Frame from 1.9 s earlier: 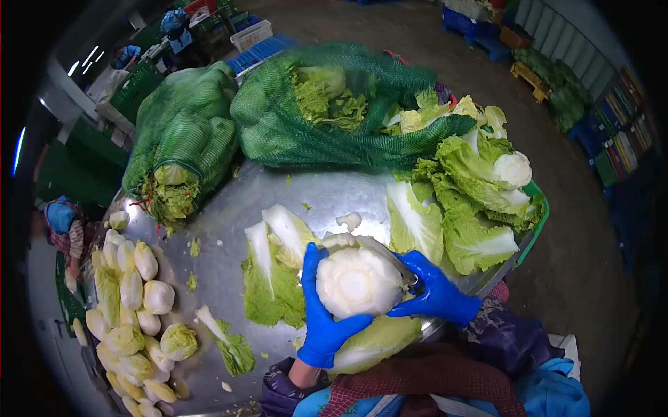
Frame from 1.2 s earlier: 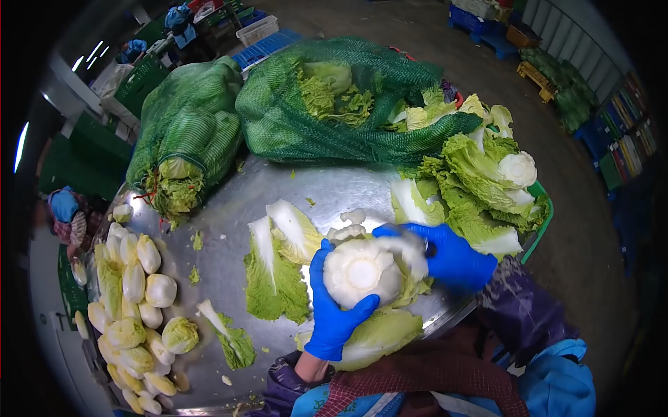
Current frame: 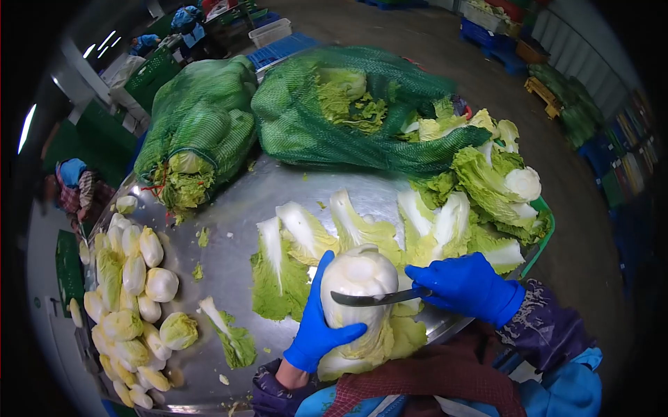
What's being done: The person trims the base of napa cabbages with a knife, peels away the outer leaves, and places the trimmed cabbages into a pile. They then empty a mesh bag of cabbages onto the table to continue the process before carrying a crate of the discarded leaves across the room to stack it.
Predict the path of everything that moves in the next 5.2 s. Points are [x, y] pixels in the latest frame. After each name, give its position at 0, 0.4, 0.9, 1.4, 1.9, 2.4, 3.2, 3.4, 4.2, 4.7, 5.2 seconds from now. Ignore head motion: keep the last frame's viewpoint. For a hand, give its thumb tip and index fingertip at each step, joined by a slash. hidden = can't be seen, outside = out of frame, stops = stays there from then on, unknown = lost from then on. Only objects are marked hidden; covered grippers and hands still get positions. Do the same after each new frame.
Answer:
curved knife: [386, 298] [400, 324] [400, 330] [422, 261] [455, 249] [381, 272] [425, 214] [397, 267] [380, 237] [384, 241] [452, 202]
napa cabbage: [359, 297] [378, 315] [383, 316] [387, 317] [356, 297] [366, 294] [350, 305] [370, 299] [363, 297] [353, 290] [335, 283]
large yellow cabbage leaf: hidden hidden hidden hidden hidden hidden hidden hidden hidden [394, 277] [426, 265]
left hand: [367, 326]/[330, 257] [378, 347]/[357, 278] unknown
right hand: [425, 290]/[413, 271] [438, 305]/[427, 292] [438, 301]/[432, 287] [453, 274]/[450, 259] [444, 265]/[443, 223] [392, 315]/[396, 238] [435, 256]/[433, 219] [394, 297]/[387, 236] [386, 289]/[380, 265] [393, 274]/[398, 239] [438, 255]/[447, 233]

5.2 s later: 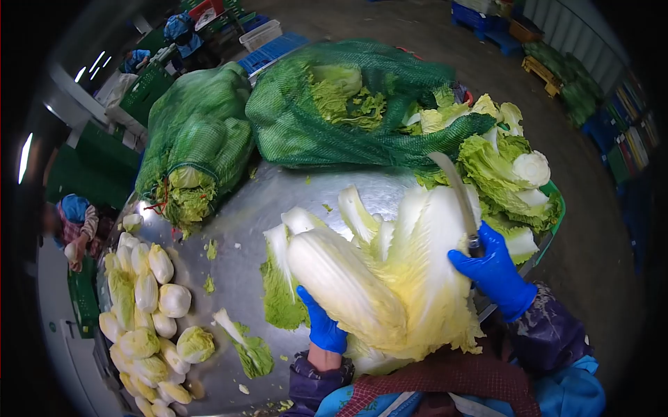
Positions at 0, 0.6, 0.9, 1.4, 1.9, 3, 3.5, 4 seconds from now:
curved knife: [461, 198] [394, 229] [416, 226] [384, 239] [380, 242] [371, 256] [301, 275] [336, 295]
napa cabbage: [347, 290] [372, 301] [361, 305] [372, 302] [374, 304] [315, 311] [245, 292] hidden
large yellow cabbage leaf: [438, 266] [435, 237] hidden hidden hidden hidden hidden hidden
left hand: [305, 284]/[330, 264] [332, 276]/[347, 259] [322, 296]/[343, 280] [336, 294]/[357, 277] [350, 306]/[351, 271] [295, 281]/[334, 258] [236, 310]/[254, 292] [128, 297]/[125, 287]
right hand: [450, 255]/[458, 231] [394, 299]/[390, 257] [423, 282]/[417, 250] [393, 298]/[389, 249] [393, 305]/[386, 262] [387, 335]/[375, 268] [313, 320]/[306, 284] [349, 323]/[347, 312]

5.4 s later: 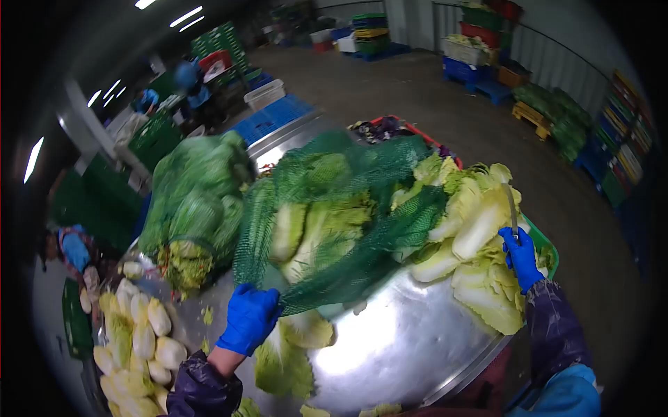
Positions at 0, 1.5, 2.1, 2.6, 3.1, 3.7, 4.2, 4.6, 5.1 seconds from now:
curved knife: [512, 212] hidden [439, 326] [430, 358] [404, 333] [413, 307] [430, 330] [435, 314] [442, 292]
napa cabbage: [329, 238] [328, 376] [411, 370] [409, 346] [403, 333] [398, 341] [406, 366] [413, 355] [388, 356]
green mesh bag of cabbages: [329, 219] [344, 225] stops
browned cabbage base slice: hidden hidden hidden hidden hidden hidden [420, 298] [417, 311] [435, 301]
left hand: [279, 308]/[273, 305] [319, 318]/[316, 302] [395, 415]/[391, 364] [363, 383]/[354, 325] [358, 373]/[352, 326] [383, 374]/[362, 333] [383, 398]/[361, 350] [381, 376]/[351, 324] [381, 338]/[368, 308]
right hand: [502, 235]/[499, 236] outside/[362, 404] [440, 355]/[438, 337] [438, 375]/[434, 364] [427, 350]/[429, 345] [423, 313]/[424, 316] [429, 349]/[422, 331] [436, 358]/[433, 331] [442, 329]/[443, 309]

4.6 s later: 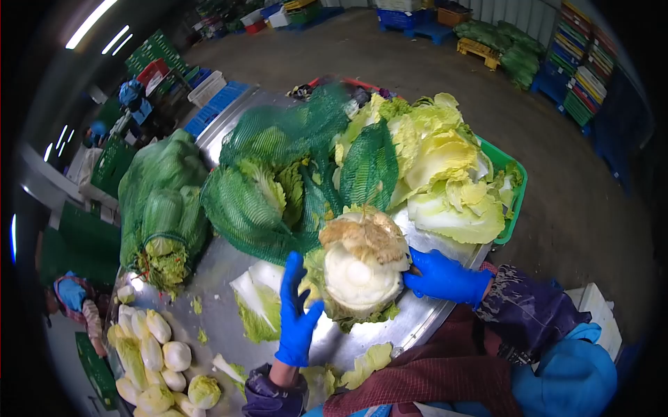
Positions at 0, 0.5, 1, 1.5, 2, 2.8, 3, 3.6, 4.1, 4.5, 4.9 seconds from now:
curved knife: [388, 238] [385, 212] [342, 269] [364, 239] [317, 293] [343, 251] [368, 212] [338, 277] [348, 243] [334, 335] [340, 352]
napa cabbage: [360, 276] [339, 282] [306, 304] [266, 327] [283, 326] [319, 312] [313, 316] [332, 324] [316, 332] [328, 339] [342, 347]
browned cabbage base slice: [363, 236] [381, 222] stops
left hand: [339, 306]/[300, 261] [330, 268]/[312, 242] [290, 312]/[258, 292] [245, 349]/[201, 310] [291, 364]/[255, 282] [337, 335]/[282, 296] [315, 337]/[279, 298] [322, 321]/[293, 291] [307, 350]/[298, 316] unknown
right hand: [397, 280]/[389, 255] [395, 250]/[392, 230] [360, 280]/[350, 257] [378, 247]/[378, 237] [319, 325]/[300, 277] [355, 287]/[345, 266] [374, 252]/[372, 237] [346, 318]/[342, 296] [368, 279]/[358, 259] [369, 320]/[355, 307] [375, 320]/[367, 312]

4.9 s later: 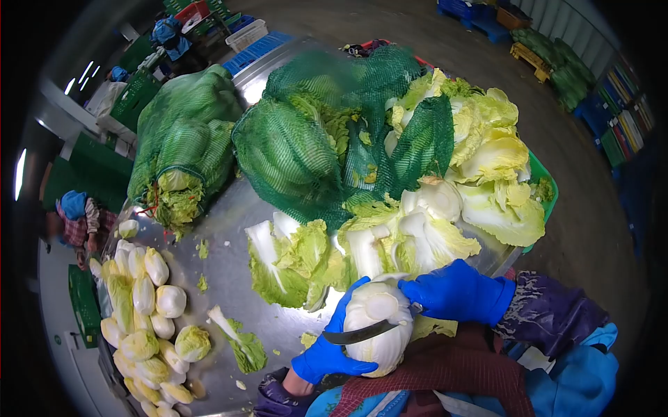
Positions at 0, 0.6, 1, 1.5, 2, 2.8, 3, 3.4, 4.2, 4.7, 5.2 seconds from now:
curved knife: [369, 330] [377, 295] [409, 213] [407, 263] [359, 237] [364, 238] [359, 248] [351, 327] [409, 210] [422, 186] [357, 217]
napa cabbage: [376, 326] [365, 311] [351, 308] [326, 297] [342, 287] [344, 305] [346, 304] [356, 329] [310, 311] [299, 304] [342, 296]
small yellow cabbage leaf: hidden hidden hidden hidden hidden hidden hidden hidden hidden [395, 283] [334, 194]
right hand: [414, 301]/[409, 292] [395, 319]/[385, 263] [408, 273]/[395, 254] [385, 279]/[382, 232] [371, 288]/[370, 247] [373, 304]/[363, 272] [376, 299]/[367, 266] [399, 290]/[381, 277] [404, 279]/[404, 242] [408, 254]/[406, 221] [349, 276]/[358, 252]

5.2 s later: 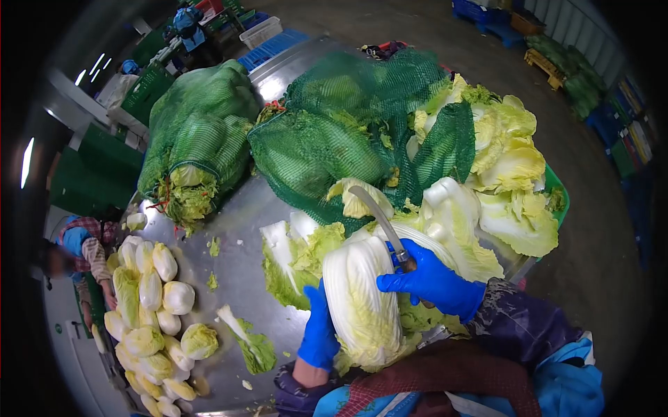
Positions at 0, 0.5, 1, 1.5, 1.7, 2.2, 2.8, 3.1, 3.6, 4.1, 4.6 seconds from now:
curved knife: [383, 223] [424, 200] [574, 115] [388, 241] [382, 240] [449, 189] [402, 251] [404, 255] [496, 146] [421, 266] [379, 263]
napa cabbage: [362, 302] [344, 295] [331, 279] [371, 290] [373, 300] [352, 301] [349, 275] [354, 281] [358, 316] [370, 300] [371, 299]
small yellow cabbage leaf: [360, 198] [372, 180] stops
yellow cabbage leaf: hidden hidden hidden hidden hidden hidden hidden hidden [421, 227] [446, 160] [446, 160]
left hand: [314, 288]/[341, 275] [311, 294]/[330, 272] [288, 297]/[309, 263] [320, 295]/[343, 266] [344, 308]/[348, 265] [315, 293]/[327, 255] [283, 298]/[315, 248] [301, 293]/[324, 261] [302, 294]/[370, 260] [328, 293]/[365, 260] [373, 305]/[353, 263]
right hand: [375, 284]/[380, 258] [418, 276]/[417, 254] [529, 190]/[528, 160] [395, 313]/[389, 268] [395, 308]/[388, 267] [438, 264]/[430, 223] [398, 322]/[397, 259] [410, 307]/[409, 274] [479, 203]/[474, 192] [407, 298]/[408, 229] [401, 296]/[384, 242]

